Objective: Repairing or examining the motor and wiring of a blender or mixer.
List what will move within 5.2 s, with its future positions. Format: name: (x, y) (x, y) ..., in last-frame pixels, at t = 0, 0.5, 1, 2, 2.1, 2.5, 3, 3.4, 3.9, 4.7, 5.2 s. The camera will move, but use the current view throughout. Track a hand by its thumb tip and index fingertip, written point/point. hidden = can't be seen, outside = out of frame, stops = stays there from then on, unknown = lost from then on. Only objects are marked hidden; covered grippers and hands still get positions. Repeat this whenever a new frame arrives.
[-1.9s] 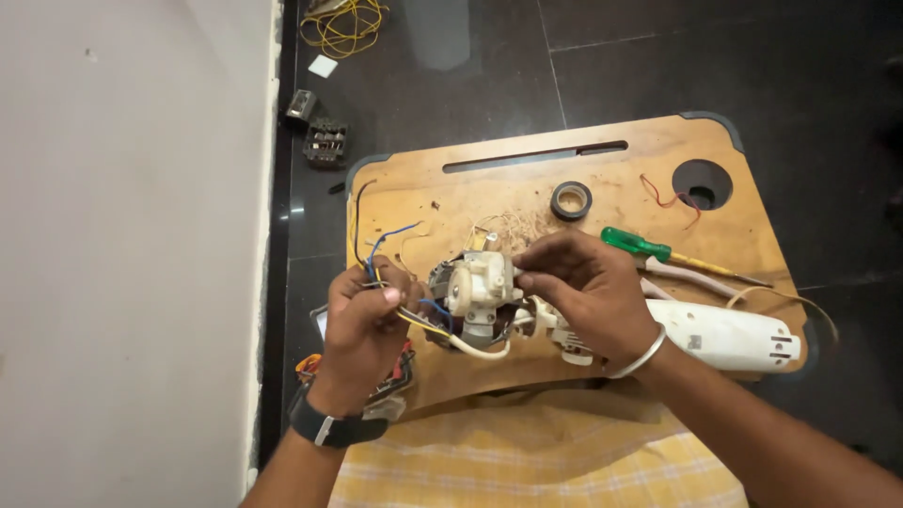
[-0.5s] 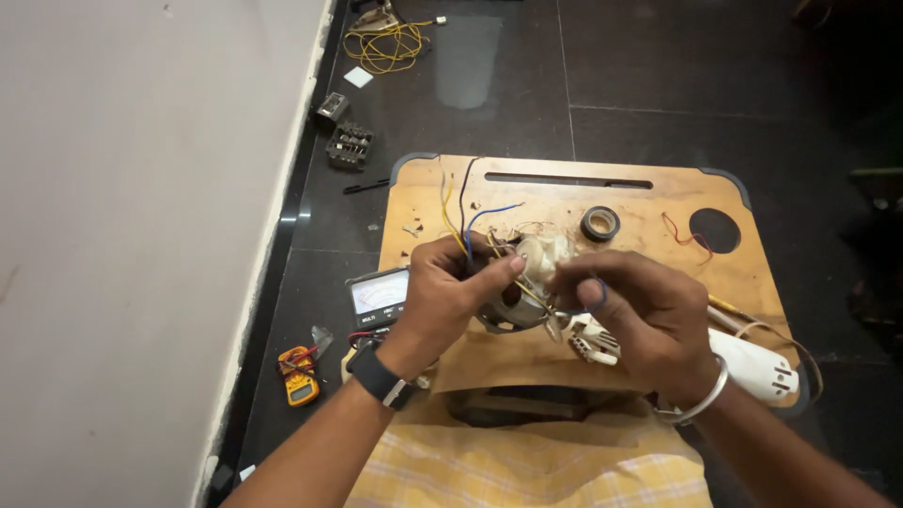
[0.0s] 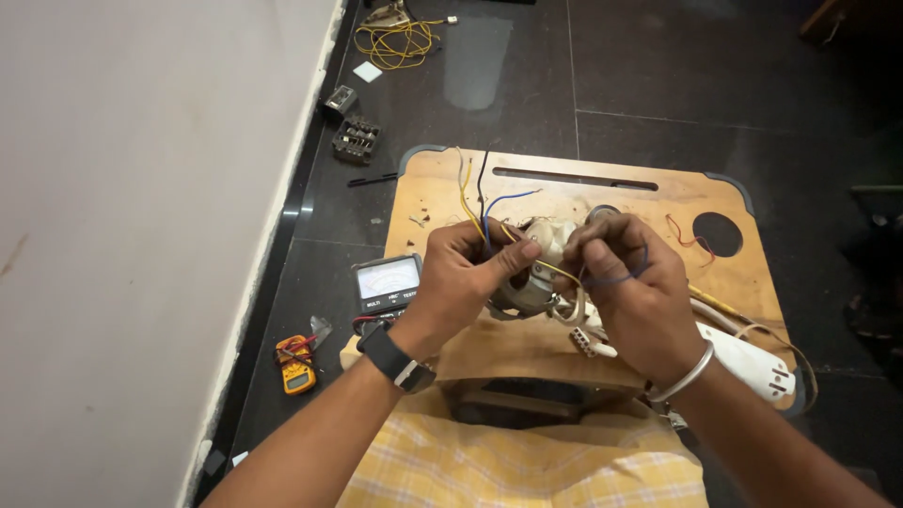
bundle of coloured motor wires: (497, 240) (496, 239) (499, 242) (471, 213) (465, 212) (519, 244) (514, 251) (511, 253) (512, 262) stops
left hand: (533, 249)/(524, 254) (528, 245)/(522, 255) (523, 250)/(523, 257) (489, 222)/(496, 242) (484, 217)/(493, 240) (534, 255)/(537, 257) (546, 262)/(556, 251) (537, 260)/(545, 254) (548, 288)/(550, 280) (554, 298)/(551, 292) (557, 302)/(551, 272)
right hand: (588, 248)/(580, 242) (564, 265)/(550, 256) (593, 239)/(596, 227) (597, 236)/(619, 220) (606, 233)/(619, 224) (599, 234)/(591, 223) (573, 262)/(571, 254) (569, 257)/(592, 218) (561, 270)/(563, 254) (572, 273)/(558, 280) (569, 266)/(557, 278)

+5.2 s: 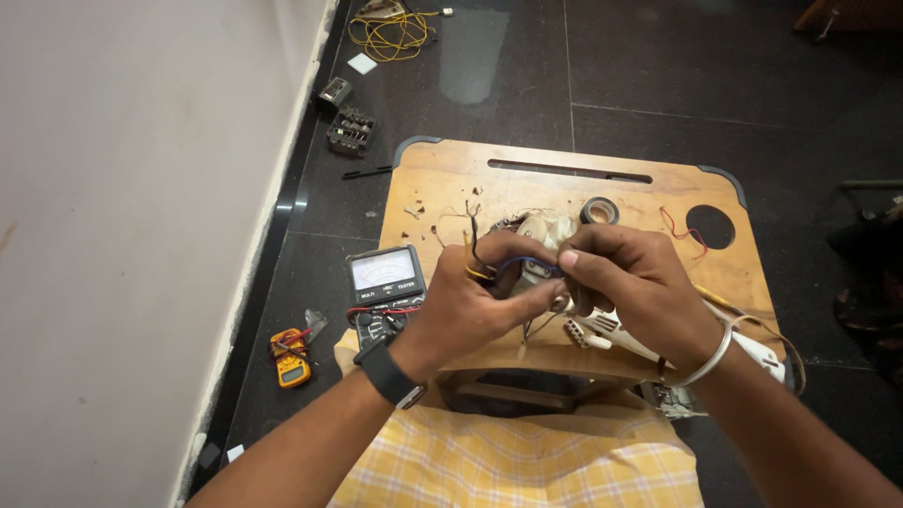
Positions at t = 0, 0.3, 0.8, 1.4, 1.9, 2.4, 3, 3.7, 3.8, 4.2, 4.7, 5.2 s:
left hand: (558, 297)/(553, 266) (554, 288)/(555, 268) (549, 283)/(550, 270) (548, 287)/(549, 277) (544, 280)/(547, 267) (552, 294)/(552, 279) (553, 292)/(557, 279) (542, 278)/(543, 269) (542, 281)/(544, 271) (541, 277)/(542, 269) (541, 277)/(542, 269) (540, 269)/(539, 260)
right hand: (570, 260)/(558, 272) (569, 260)/(561, 277) (575, 261)/(563, 279) (559, 281)/(565, 274) (561, 282)/(563, 256) (567, 282)/(571, 281) (575, 278)/(570, 294) (546, 285)/(558, 270) (554, 287)/(558, 274) (554, 292)/(554, 268) (554, 281)/(557, 272) (548, 293)/(552, 265)

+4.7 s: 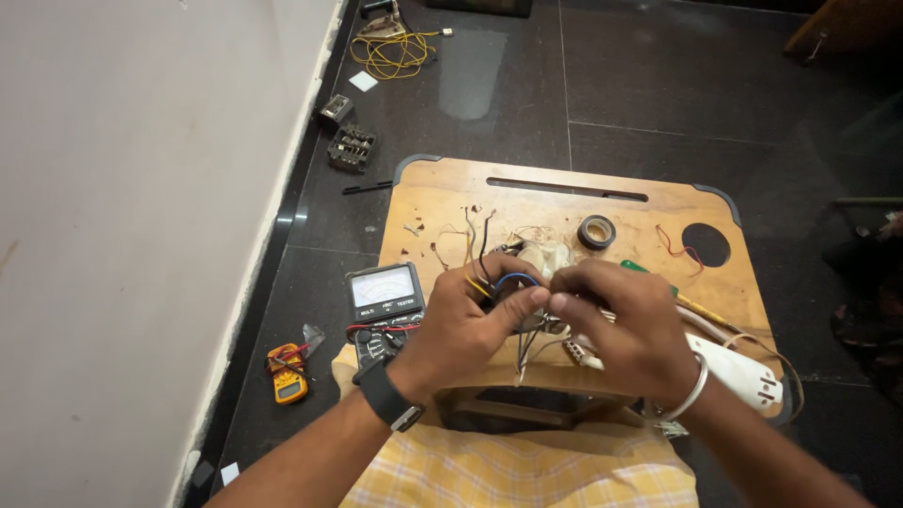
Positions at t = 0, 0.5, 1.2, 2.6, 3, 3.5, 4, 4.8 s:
bundle of coloured motor wires: (508, 278) (507, 271) (513, 280) (531, 279) (526, 264) (512, 254) (517, 241) (528, 260)
left hand: (539, 297)/(541, 288) (539, 289)/(538, 280) (545, 297)/(547, 288) (522, 274)/(526, 270) (495, 253)/(506, 275) (507, 248)/(508, 258) (505, 246)/(512, 254) (543, 272)/(547, 264)
right hand: (553, 300)/(556, 292) (547, 312)/(551, 285) (574, 277)/(580, 307) (572, 306)/(575, 303) (588, 285)/(573, 298) (588, 251)/(572, 251) (601, 243)/(596, 228) (554, 288)/(590, 249)

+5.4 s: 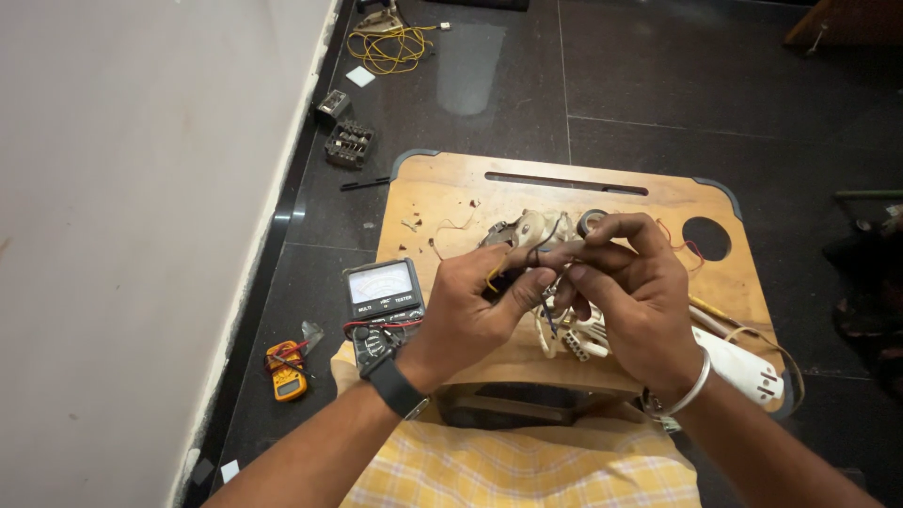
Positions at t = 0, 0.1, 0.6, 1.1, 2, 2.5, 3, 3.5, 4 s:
bundle of coloured motor wires: (528, 261) (528, 262) (516, 261) (523, 275) (520, 279) (522, 279) (517, 283) (515, 283) (514, 291)
left hand: (548, 279)/(551, 255) (546, 276)/(550, 255) (537, 273)/(536, 277) (551, 301)/(548, 296) (528, 277)/(542, 272) (528, 279)/(537, 278) (554, 300)/(551, 286) (542, 289)/(547, 285) (551, 301)/(544, 288)
right hand: (583, 267)/(595, 239) (586, 270)/(596, 239) (559, 288)/(554, 279) (558, 287)/(547, 272) (577, 275)/(580, 266) (568, 272)/(583, 263) (558, 285)/(571, 274) stops

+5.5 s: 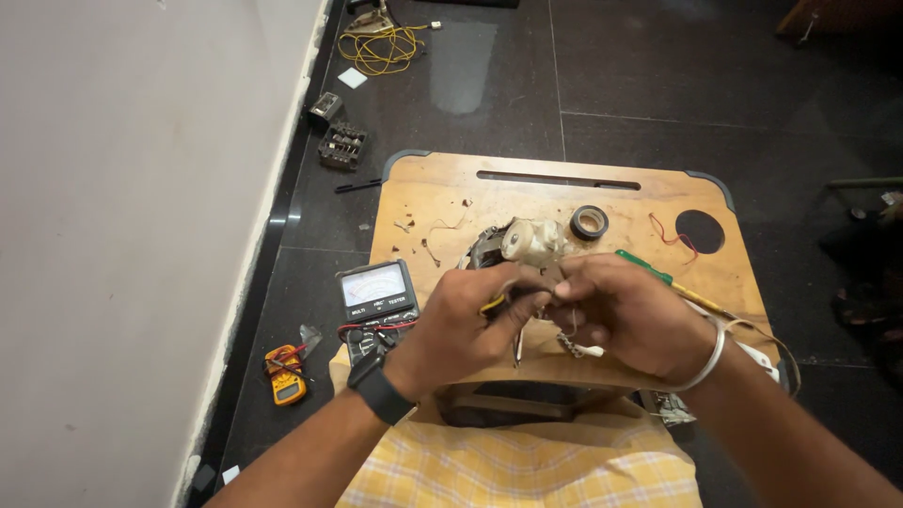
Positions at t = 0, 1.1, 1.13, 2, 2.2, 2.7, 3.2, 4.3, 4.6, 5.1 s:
bundle of coloured motor wires: (519, 295) (515, 286) (515, 286) (516, 280) (515, 278) (519, 291) (510, 278) (510, 273) (501, 268) (519, 281)
left hand: (544, 302)/(542, 290) (534, 291)/(530, 281) (535, 289)/(530, 280) (533, 283)/(533, 274) (531, 282)/(532, 273) (549, 299)/(552, 287) (538, 285)/(539, 277) (488, 261)/(496, 254) (472, 249)/(486, 253) (489, 252)/(500, 285)
right hand: (565, 286)/(552, 297) (554, 288)/(554, 281) (551, 290)/(551, 270) (545, 299)/(554, 274) (542, 288)/(554, 278) (571, 283)/(568, 301) (595, 235)/(590, 275) (600, 218)/(595, 272) (600, 236)/(576, 274) (557, 286)/(545, 278)

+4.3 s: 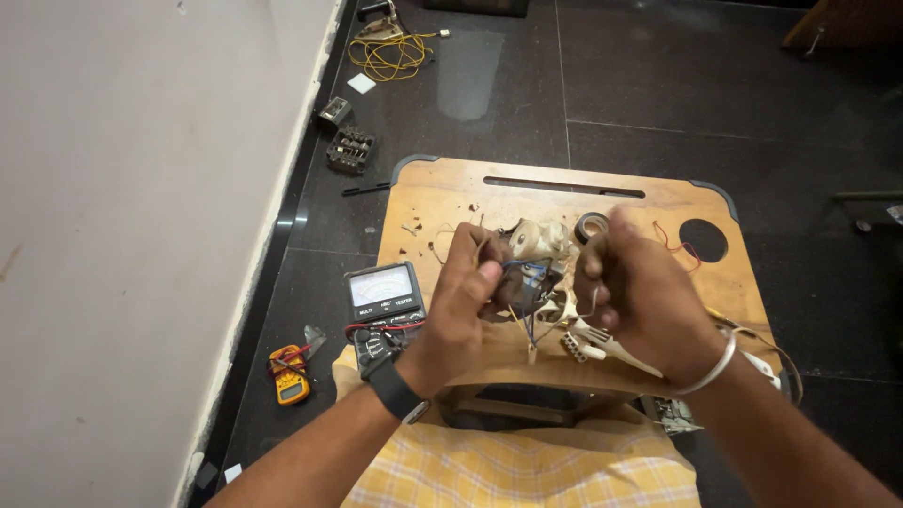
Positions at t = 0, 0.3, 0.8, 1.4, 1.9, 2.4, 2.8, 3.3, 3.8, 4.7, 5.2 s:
bundle of coloured motor wires: (516, 279) (508, 275) (525, 288) (531, 294) (524, 288) (516, 289) (513, 294) (508, 291) (504, 296) (520, 318) (513, 305)
left hand: (495, 268)/(503, 261) (479, 256)/(493, 259) (496, 259)/(507, 292) (532, 303)/(528, 312) (531, 291)/(532, 278) (519, 289)/(526, 283) (529, 293)/(530, 285) (527, 294)/(533, 281) (527, 299)/(533, 293) (548, 335)/(549, 323) (540, 314)/(538, 310)
right hand: (606, 227)/(601, 280) (606, 245)/(582, 282) (563, 293)/(552, 285) (559, 293)/(557, 281) (553, 294)/(558, 291) (550, 293)/(548, 278) (548, 297)/(544, 287) (546, 299)/(541, 286) (548, 297)/(550, 273) (562, 316)/(571, 318) (571, 297)/(565, 279)

